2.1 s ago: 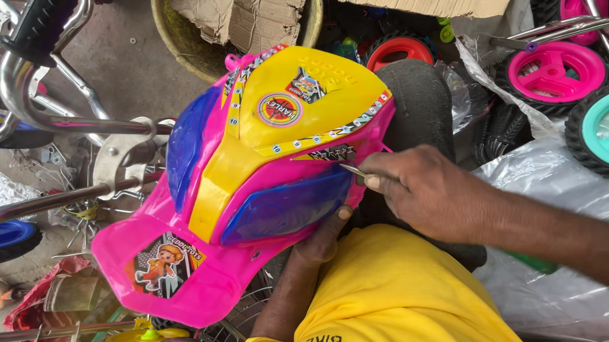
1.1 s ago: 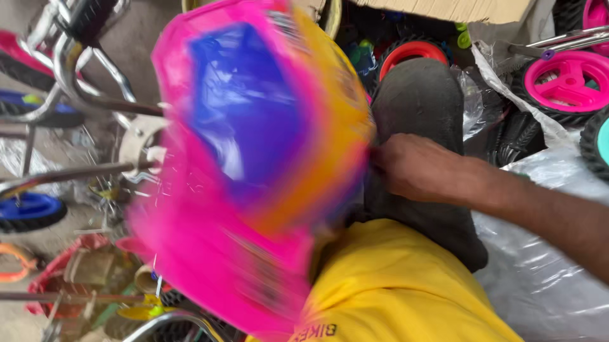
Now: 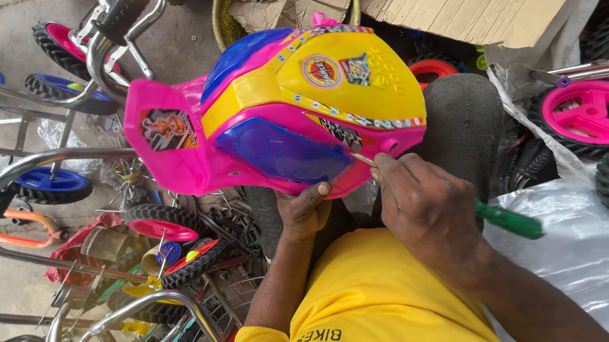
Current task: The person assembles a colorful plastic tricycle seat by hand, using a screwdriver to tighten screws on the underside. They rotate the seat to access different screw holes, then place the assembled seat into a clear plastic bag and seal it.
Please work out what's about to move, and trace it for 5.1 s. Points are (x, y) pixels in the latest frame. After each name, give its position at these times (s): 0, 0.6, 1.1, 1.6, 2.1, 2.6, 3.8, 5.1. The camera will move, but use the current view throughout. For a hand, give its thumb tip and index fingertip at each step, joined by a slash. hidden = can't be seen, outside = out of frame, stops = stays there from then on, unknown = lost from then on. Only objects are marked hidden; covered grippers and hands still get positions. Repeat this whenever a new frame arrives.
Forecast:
pink, yellow and blue plastic tricycle seat: (278, 112) (277, 108) (276, 114) (269, 117) (267, 116) (273, 109) (411, 99) (255, 99)
green-handled screwdriver: (457, 199) (361, 156) (453, 149) (460, 157) (450, 173) (408, 181) hidden (398, 201)
left hand: (328, 186)/(300, 150) (329, 176)/(307, 143) (341, 176)/(305, 146) (343, 176)/(315, 153) (338, 186)/(316, 157) (333, 185)/(323, 152) (320, 150)/(332, 141) (300, 153)/(280, 129)
right hand: (381, 178)/(379, 158) (357, 157)/(361, 147) (374, 146)/(368, 131) (370, 146)/(367, 137) (381, 165)/(373, 150) (371, 168)/(370, 148) (400, 91)/(373, 97) (393, 178)/(368, 191)

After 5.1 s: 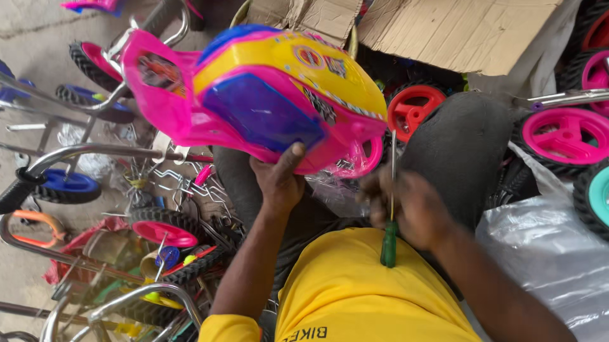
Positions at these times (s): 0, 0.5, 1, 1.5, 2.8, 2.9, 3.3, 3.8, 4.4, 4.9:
pink, yellow and blue plastic tricycle seat: (262, 97) (284, 135) (252, 148) (254, 144) (299, 123) (322, 112) (332, 95) (339, 93) (330, 92) (325, 88)
green-handled screwdriver: (391, 201) (414, 215) (389, 215) (391, 212) (389, 166) (387, 148) (384, 139) (396, 141) (378, 137) (369, 133)
left hand: (300, 150)/(283, 127) (305, 182)/(290, 158) (305, 200)/(282, 177) (306, 198)/(284, 177) (327, 158)/(319, 144) (337, 144)/(332, 129) (344, 134)/(339, 115) (349, 131)/(344, 115) (333, 130)/(335, 117) (334, 121)/(337, 114)
right hand: (386, 179)/(363, 192) (426, 248)/(426, 213) (410, 244)/(406, 218) (415, 246)/(408, 214) (425, 200)/(403, 173) (411, 180)/(395, 152) (397, 168)/(391, 141) (405, 164)/(404, 144) (389, 156)/(384, 142) (380, 156)/(381, 146)

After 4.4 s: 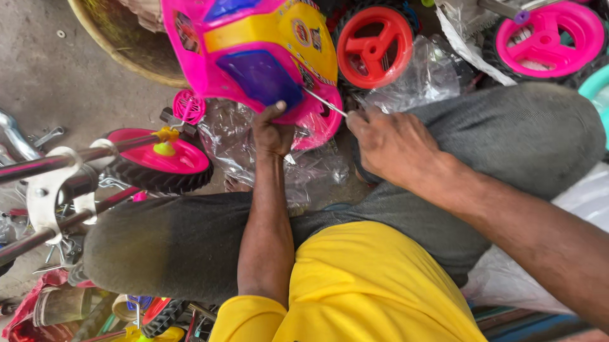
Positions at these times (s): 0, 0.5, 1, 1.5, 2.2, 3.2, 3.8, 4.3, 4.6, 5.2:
pink, yellow and blue plastic tricycle seat: (255, 52) (247, 50) (251, 51) (245, 53) (252, 53) (251, 69) (238, 56) (283, 92) (308, 181) (310, 150)
green-handled screwdriver: (344, 114) (331, 111) (356, 119) (349, 122) (343, 118) (435, 33) (348, 121) (324, 86) (317, 183) (406, 191)
left hand: (279, 105)/(275, 83) (277, 94)/(276, 78) (278, 93)/(275, 76) (271, 94)/(273, 80) (281, 101)/(277, 77) (295, 128)/(274, 79) (289, 134)/(280, 104) (263, 130)/(261, 118) (263, 186)/(267, 174) (291, 167)/(297, 157)
right hand: (366, 136)/(353, 118) (354, 139)/(351, 123) (371, 142)/(363, 125) (364, 143)/(358, 124) (363, 141)/(354, 126) (390, 59)/(398, 53) (332, 137)/(330, 125) (322, 120)/(322, 113) (326, 209)/(323, 180) (391, 197)/(368, 180)

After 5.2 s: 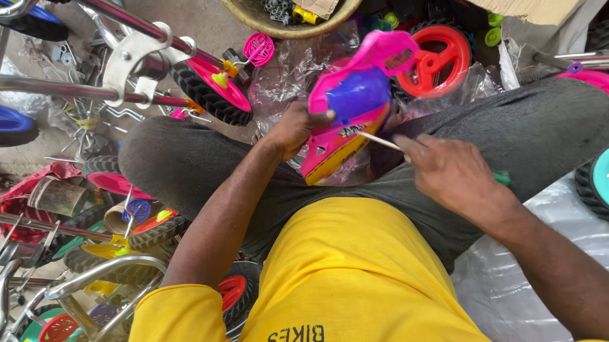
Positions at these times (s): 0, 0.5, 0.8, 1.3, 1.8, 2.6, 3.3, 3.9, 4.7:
pink, yellow and blue plastic tricycle seat: (354, 106) (338, 99) (340, 87) (347, 95) (344, 95) (330, 95) (341, 99) (340, 98) (354, 105)
green-handled screwdriver: (428, 157) (415, 110) (381, 62) (393, 47) (377, 69) (395, 114) (396, 107) (407, 114) (414, 121)
left hand: (333, 113)/(338, 111) (312, 90)/(318, 95) (293, 80)/(308, 89) (290, 81)/(308, 92) (300, 84)/(313, 97) (316, 106)/(315, 93) (324, 113)/(325, 106) (323, 112)/(324, 105) (343, 123)/(342, 119)
right hand: (412, 158)/(398, 139) (386, 109)/(383, 103) (370, 67)/(374, 48) (366, 83)/(364, 63) (356, 83)/(362, 68) (365, 115)/(354, 101) (362, 110)/(353, 99) (377, 121)/(356, 106) (366, 131)/(366, 121)

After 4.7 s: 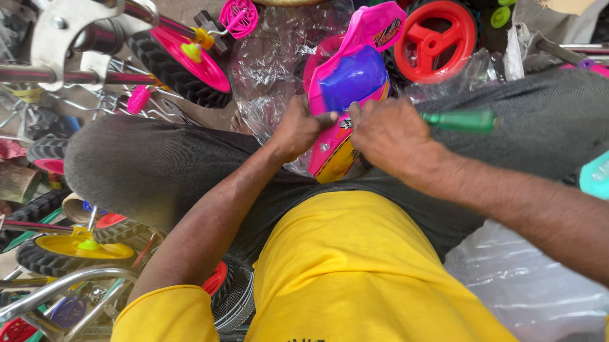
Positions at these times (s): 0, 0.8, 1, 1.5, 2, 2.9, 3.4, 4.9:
pink, yellow and blue plastic tricycle seat: (352, 93) (369, 98) (368, 97) (367, 95) (372, 92) (381, 92) (385, 99) (386, 109)
green-handled screwdriver: (419, 118) (455, 119) (451, 122) (448, 120) (444, 127) (432, 163) (442, 165) (434, 156)
left hand: (339, 114)/(338, 108) (362, 111)/(362, 105) (361, 109)/(361, 101) (359, 108)/(360, 102) (359, 104)/(356, 109) (367, 109)/(366, 103) (372, 116)/(369, 116) (380, 118)/(365, 130)
right hand: (365, 126)/(365, 114) (398, 132)/(388, 108) (398, 133)/(385, 109) (392, 129)/(387, 113) (384, 127)/(387, 115) (423, 198)/(436, 157) (452, 192)/(450, 164) (450, 180)/(441, 158)

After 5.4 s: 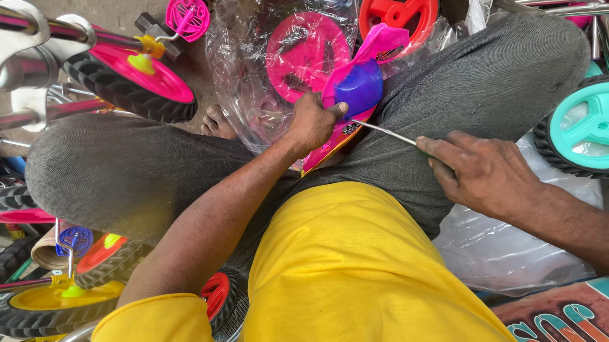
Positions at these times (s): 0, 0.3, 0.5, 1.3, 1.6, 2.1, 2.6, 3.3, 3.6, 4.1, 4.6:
pink, yellow and blue plastic tricycle seat: (352, 97) (350, 96) (352, 97) (339, 93) (343, 98) (344, 98) (342, 102) (346, 102) (338, 101) (341, 62) outside
green-handled screwdriver: (415, 143) (412, 144) (416, 146) (389, 138) (403, 138) (402, 137) (367, 135) (402, 72) (332, 82) (411, 33) outside
left hand: (346, 106)/(333, 119) (344, 104)/(338, 111) (345, 104)/(336, 113) (335, 102)/(330, 106) (336, 106)/(328, 106) (336, 108)/(328, 110) (332, 116)/(320, 120) (335, 114)/(332, 113) (313, 89)/(318, 110) (301, 79)/(300, 90) (239, 32)/(267, 30)
right hand: (435, 169)/(420, 139) (431, 169)/(419, 143) (431, 173)/(421, 145) (407, 159)/(395, 135) (422, 157)/(408, 134) (416, 154)/(405, 131) (395, 167)/(373, 138) (423, 100)/(410, 78) (337, 105)/(334, 81) (385, 35)/(388, 21) outside

